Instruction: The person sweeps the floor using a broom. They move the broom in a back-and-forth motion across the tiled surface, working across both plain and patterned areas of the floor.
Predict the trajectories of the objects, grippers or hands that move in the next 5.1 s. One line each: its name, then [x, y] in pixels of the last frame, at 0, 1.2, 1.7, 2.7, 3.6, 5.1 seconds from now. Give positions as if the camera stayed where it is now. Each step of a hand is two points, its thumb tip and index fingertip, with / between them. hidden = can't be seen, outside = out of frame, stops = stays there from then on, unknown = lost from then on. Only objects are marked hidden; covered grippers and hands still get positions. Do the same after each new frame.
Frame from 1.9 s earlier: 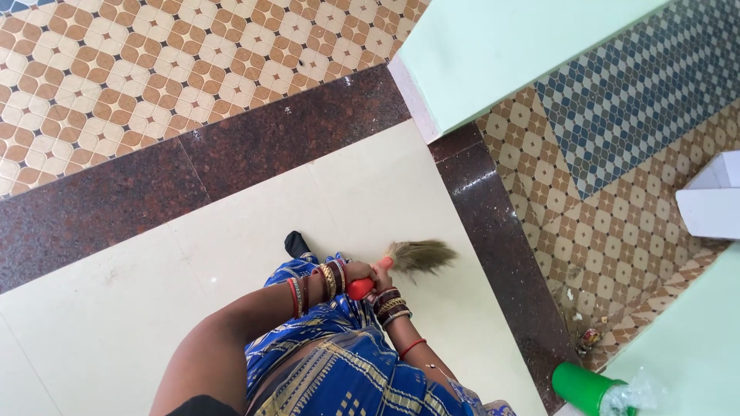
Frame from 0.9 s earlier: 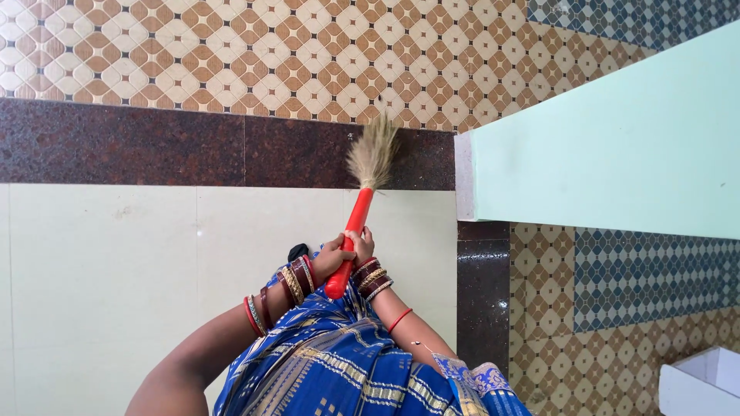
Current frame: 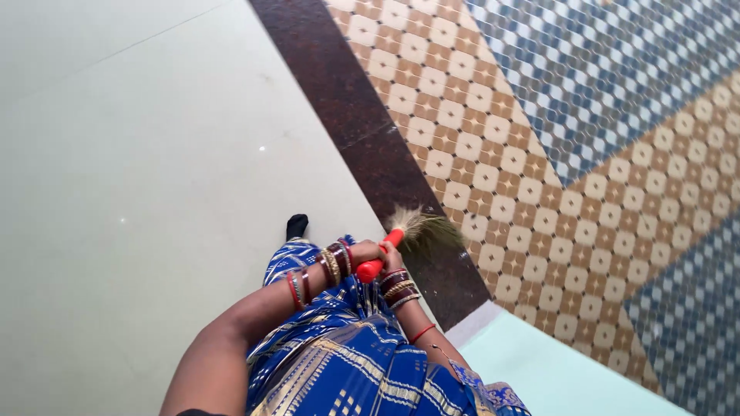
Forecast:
grass broom with red handle: [400, 233] [279, 341] [320, 343] [460, 250] [469, 260] [440, 234]
left hand: [387, 260]/[386, 261] [319, 319]/[327, 315] [389, 332]/[366, 335] [502, 288]/[464, 279] [517, 276]/[520, 282] [488, 258]/[470, 253]
right hand: [381, 237]/[378, 242] [339, 359]/[328, 345] [392, 374]/[385, 371] [509, 328]/[504, 302] [522, 304]/[516, 304] [487, 285]/[477, 270]

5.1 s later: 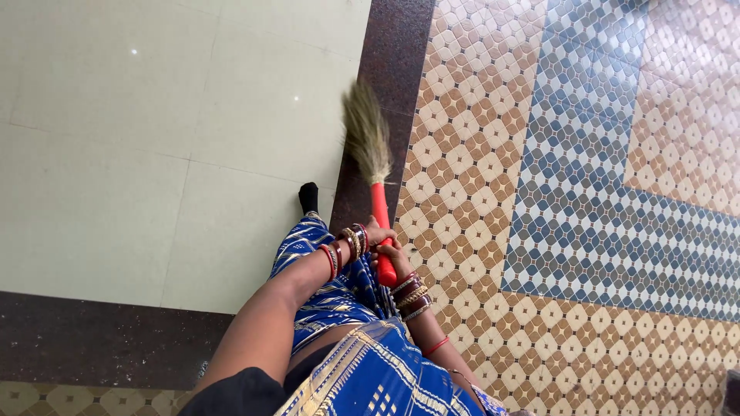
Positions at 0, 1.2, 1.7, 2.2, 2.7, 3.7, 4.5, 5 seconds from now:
grass broom with red handle: [377, 184] [335, 127] [407, 121] [337, 85] [330, 96] [344, 45] [397, 19] outside
left hand: [398, 235]/[387, 230] [369, 178]/[340, 163] [409, 175]/[391, 149] [369, 147]/[340, 138] [365, 144]/[333, 141] [374, 109]/[344, 98] [416, 71]/[389, 61] [441, 46]/[418, 31]
right hand: [379, 248]/[382, 236] [362, 190]/[362, 177] [386, 184]/[399, 177] [364, 169]/[371, 150] [359, 152]/[361, 142] [364, 121]/[371, 107] [404, 69]/[404, 69] [422, 44]/[435, 45]

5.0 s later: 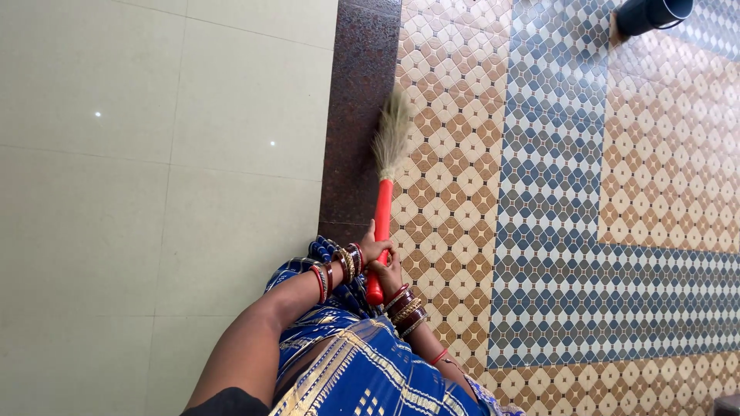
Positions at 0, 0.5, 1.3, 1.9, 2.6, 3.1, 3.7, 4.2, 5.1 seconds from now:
grass broom with red handle: [386, 184] [295, 184] [388, 151] [296, 106] [349, 93] [362, 55] [277, 33] [363, 3] outside
left hand: [392, 241]/[370, 214] [341, 224]/[308, 219] [395, 197]/[374, 176] [340, 156]/[309, 152] [376, 135]/[349, 124] [378, 112]/[353, 96] [330, 72]/[298, 80] [389, 52]/[364, 45] [353, 13]/[321, 22]
right hand: [371, 262]/[385, 245] [342, 249]/[340, 229] [374, 216]/[386, 205] [336, 176]/[341, 159] [360, 149]/[361, 147] [354, 127]/[369, 120] [329, 78]/[324, 75] [375, 51]/[376, 52] [359, 10]/[357, 8]

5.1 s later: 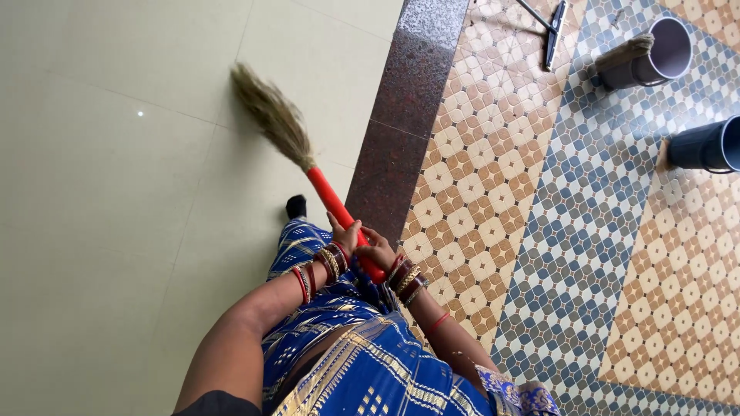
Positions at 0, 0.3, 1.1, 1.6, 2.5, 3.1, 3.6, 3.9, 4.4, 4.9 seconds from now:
grass broom with red handle: [312, 171] [325, 170] [424, 131] [325, 91] [423, 87] [324, 27] [362, 16] [421, 13] outside outside
left hand: [357, 223]/[326, 216] [363, 215]/[334, 205] [422, 197]/[403, 171] [365, 146]/[332, 138] [420, 135]/[401, 113] [362, 89]/[332, 80] [394, 70]/[365, 58] [427, 68]/[406, 52] [440, 38]/[419, 26] [384, 5]/[351, 9]
right hand: [357, 250]/[360, 228] [361, 238]/[362, 221] [397, 207]/[411, 199] [361, 159]/[363, 148] [396, 143]/[410, 142] [359, 104]/[363, 94] [387, 68]/[384, 67] [413, 62]/[413, 65] [418, 44]/[434, 43] [387, 9]/[387, 4]

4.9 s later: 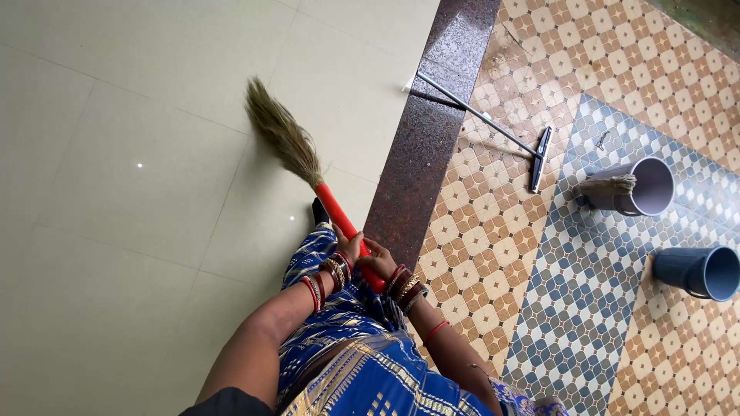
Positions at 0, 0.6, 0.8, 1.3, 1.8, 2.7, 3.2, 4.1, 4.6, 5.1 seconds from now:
grass broom with red handle: [320, 186] [400, 179] [427, 189] [388, 130] [317, 143] [353, 67] [316, 67] [468, 22] outside outside
left hand: [361, 232]/[330, 223] [408, 230]/[390, 204] [423, 226]/[409, 199] [398, 202]/[377, 181] [368, 178]/[333, 176] [384, 134]/[355, 121] [362, 102]/[330, 103] [463, 70]/[446, 52] [412, 47]/[378, 49] [405, 28]/[371, 33]
right hand: [360, 259]/[362, 236] [394, 237]/[395, 231] [404, 236]/[409, 233] [386, 225]/[399, 205] [368, 195]/[367, 184] [376, 155]/[384, 138] [363, 111]/[360, 105] [442, 70]/[454, 72] [422, 50]/[418, 42] [411, 32]/[407, 33]

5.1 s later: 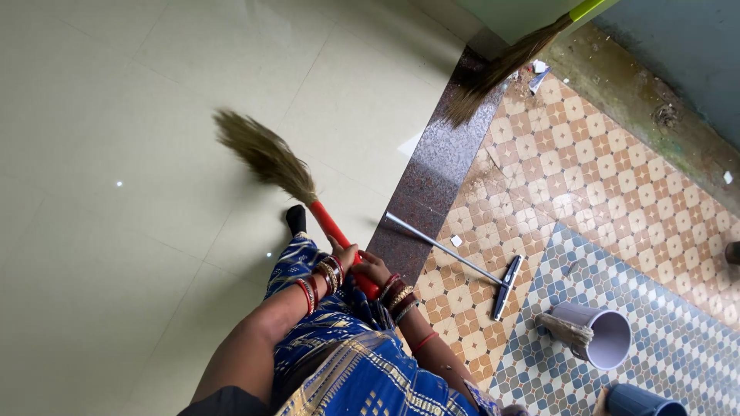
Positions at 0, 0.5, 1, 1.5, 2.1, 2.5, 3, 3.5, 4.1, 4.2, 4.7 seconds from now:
grass broom with red handle: [314, 205] [369, 158] [266, 147] [297, 126] [320, 75] [216, 95] [255, 55] [313, 9] [215, 31] [228, 28] outside
left hand: [356, 246]/[324, 235] [386, 214]/[362, 189] [322, 187]/[290, 188] [342, 168]/[311, 158] [351, 141]/[326, 127] [279, 121]/[254, 126] [307, 97]/[278, 90] [337, 74]/[313, 64] [274, 68]/[246, 80] [282, 67]/[253, 78] [325, 55]/[304, 51]
right hand: [355, 269]/[357, 252] [365, 236]/[377, 222] [322, 208]/[324, 188] [334, 184]/[341, 176] [334, 159]/[346, 144] [281, 142]/[277, 130] [294, 92]/[290, 92] [314, 82]/[327, 71] [270, 64]/[269, 62] [277, 65]/[278, 63] [309, 62]/[319, 57]

